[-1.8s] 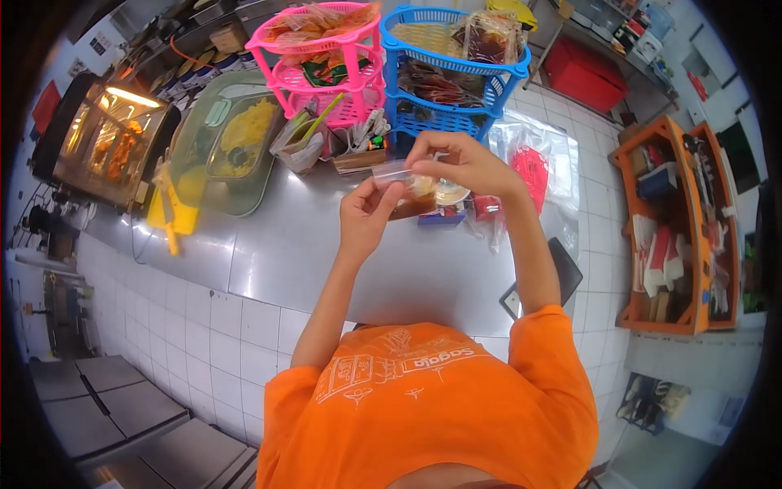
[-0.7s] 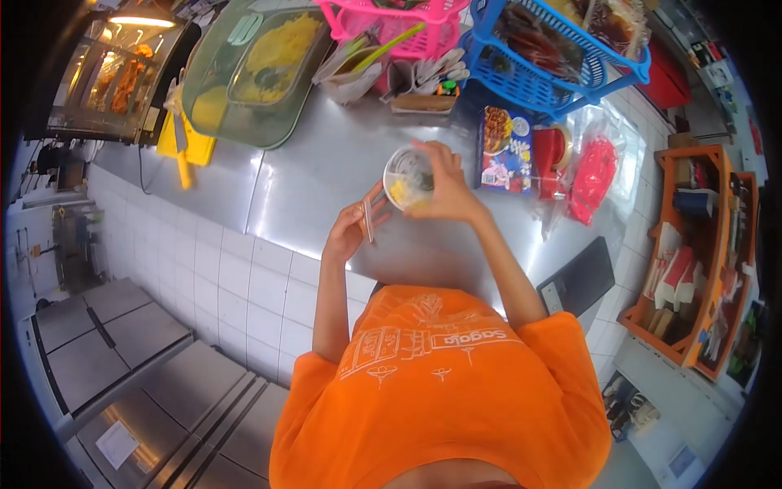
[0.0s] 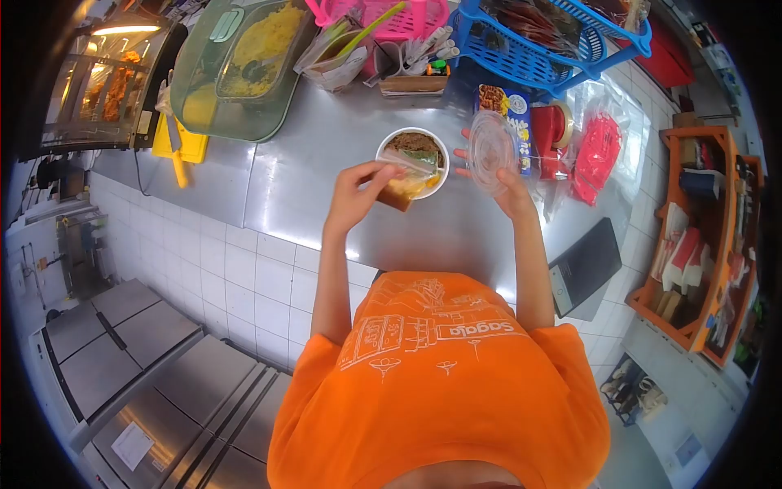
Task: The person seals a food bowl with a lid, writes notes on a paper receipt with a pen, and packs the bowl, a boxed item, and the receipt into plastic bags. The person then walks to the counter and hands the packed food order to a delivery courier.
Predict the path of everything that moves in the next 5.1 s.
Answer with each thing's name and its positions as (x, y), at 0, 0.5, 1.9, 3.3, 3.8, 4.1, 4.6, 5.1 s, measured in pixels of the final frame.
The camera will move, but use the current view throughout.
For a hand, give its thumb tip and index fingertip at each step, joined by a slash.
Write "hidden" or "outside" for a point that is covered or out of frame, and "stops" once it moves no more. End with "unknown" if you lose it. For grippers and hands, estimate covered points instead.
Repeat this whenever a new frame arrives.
small clear packet of brown sauce: (402, 182) (424, 164) hidden hidden hidden hidden hidden hidden
clear round plastic lid: (490, 152) (478, 163) (412, 165) stops
red plastic-wrapped pack: (595, 156) (595, 156) (603, 163) (577, 166) (583, 170) stops
clear plastic bag: (613, 125) (613, 125) (613, 125) (627, 140) (679, 235) (653, 279) (654, 375) (670, 371)
left hand: (390, 169)/(397, 173) (416, 160)/(422, 140) (408, 174)/(400, 138) (592, 155)/(606, 141) (671, 263)/(673, 215) (572, 229)/(648, 233) (661, 377)/(675, 341) (673, 376)/(666, 368)
right hand: (500, 170)/(482, 124) (460, 196)/(478, 128) (604, 192)/(625, 182) (638, 142)/(642, 131) (727, 216)/(728, 196) (710, 266)/(717, 251) (680, 390)/(684, 383) (671, 384)/(678, 379)

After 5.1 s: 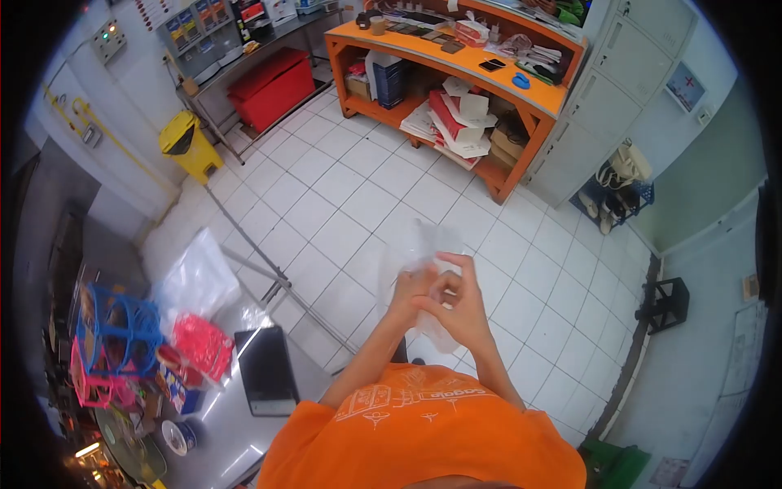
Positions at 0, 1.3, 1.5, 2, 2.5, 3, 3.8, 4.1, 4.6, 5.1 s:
clear plastic bag: (418, 281) (406, 42) (406, 49) (393, 90) (455, 126) (407, 427) outside outside outside (167, 484)
white paper receipt: hidden outside outside (379, 17) (385, 141) (331, 486) outside outside (180, 475) (189, 462)
left hand: (438, 268)/(437, 271) (394, 42)/(397, 40) (387, 45)/(389, 44) (399, 96)/(386, 97) (452, 126)/(429, 135) (398, 437)/(378, 484) outside outside (178, 478)/(161, 472) (187, 472)/(170, 456)
right hand: (418, 301)/(440, 260) (447, 1)/outside outside (383, 8)/(376, 3) (382, 118)/(371, 116) outside outside outside (191, 481)/(178, 470) (140, 417)/(132, 415)

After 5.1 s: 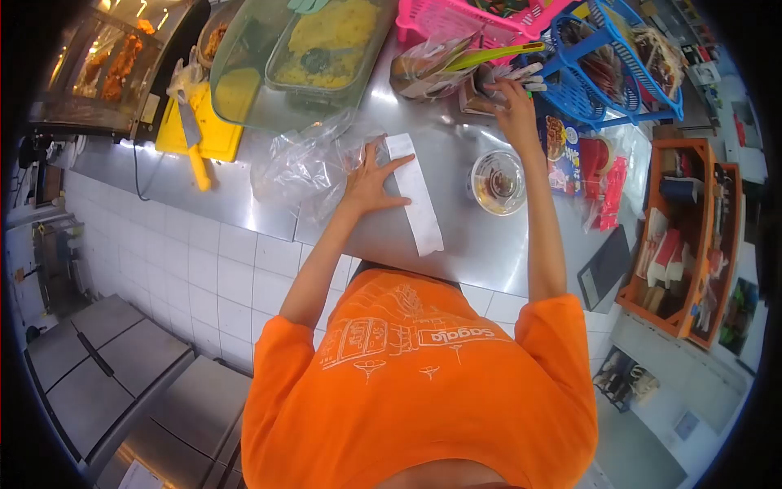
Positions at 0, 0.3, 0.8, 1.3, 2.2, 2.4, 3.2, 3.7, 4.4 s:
black pen: hidden (515, 76) (460, 232) (453, 201) (449, 204) (447, 206) (449, 206) (436, 200) hidden
right hand: (494, 100)/(493, 82) (547, 87)/(552, 76) (478, 195)/(440, 201) (430, 200)/(438, 185) (430, 202)/(433, 188) (428, 202)/(437, 187) (440, 200)/(445, 191) (411, 200)/(411, 190) unknown

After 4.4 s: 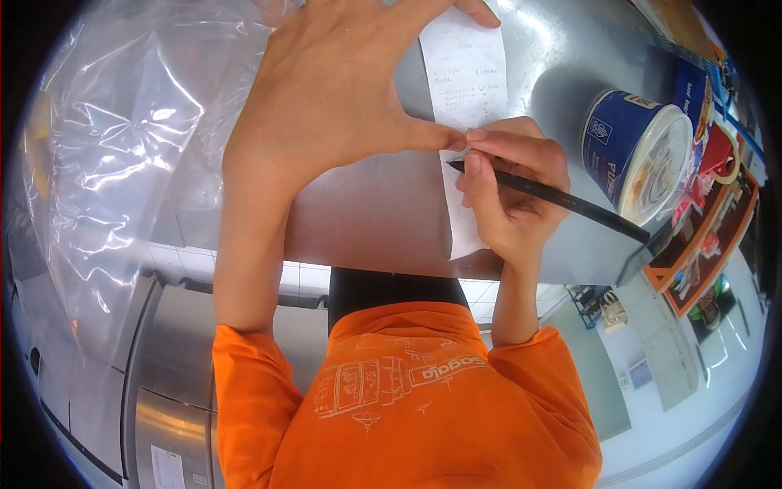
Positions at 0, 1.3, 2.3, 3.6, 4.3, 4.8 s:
black pen: hidden (550, 196) (554, 197) (555, 199) (574, 246) (575, 237)

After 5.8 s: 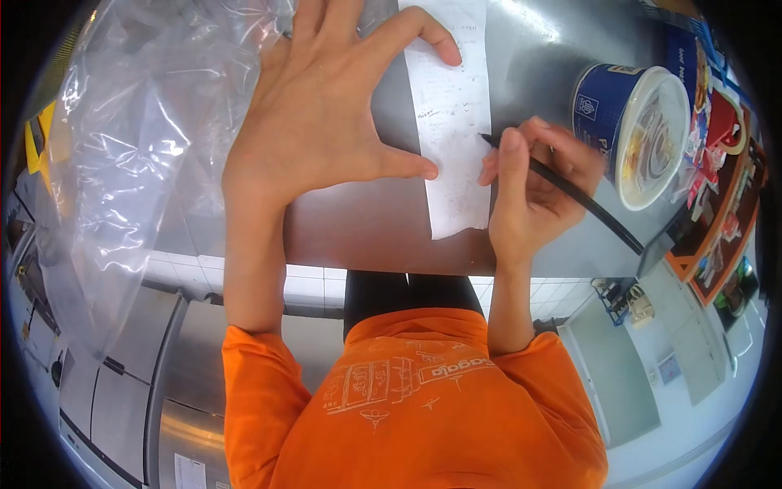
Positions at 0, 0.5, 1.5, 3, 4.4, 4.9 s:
white paper receipt: (451, 108) (451, 108) (462, 73) (461, 93) stops
black pen: (566, 186) (563, 193) (561, 172) (553, 160) (557, 157) (560, 158)
left hand: (403, 142)/(416, 58) (417, 145)/(436, 55) (431, 114)/(456, 22) (424, 108)/(452, 25) (416, 108)/(438, 29) (416, 106)/(439, 27)
right hand: (498, 138)/(533, 121) (499, 140)/(530, 126) (471, 125)/(492, 107) (467, 120)/(485, 94) (476, 118)/(502, 84) (479, 115)/(507, 82)

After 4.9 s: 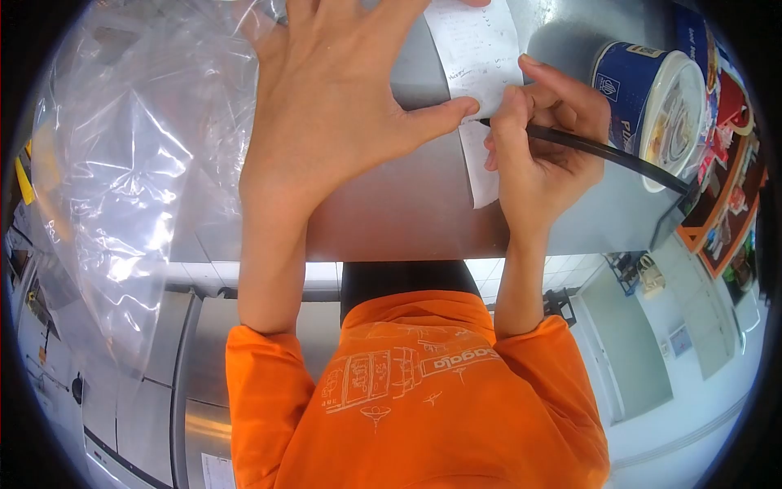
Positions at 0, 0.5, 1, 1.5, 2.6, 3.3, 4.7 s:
black pen: (586, 145) (591, 147) (599, 145) (593, 147) (597, 145) (603, 163) (607, 154)
left hand: (430, 91)/(451, 5) (432, 97)/(451, 10) (433, 95)/(447, 6) (426, 81)/(434, 5) unknown
right hand: (499, 98)/(529, 64) (503, 97)/(530, 64) (529, 91)/(571, 61) (509, 94)/(549, 58) (506, 98)/(532, 69) (521, 103)/(553, 81) (530, 92)/(558, 73)

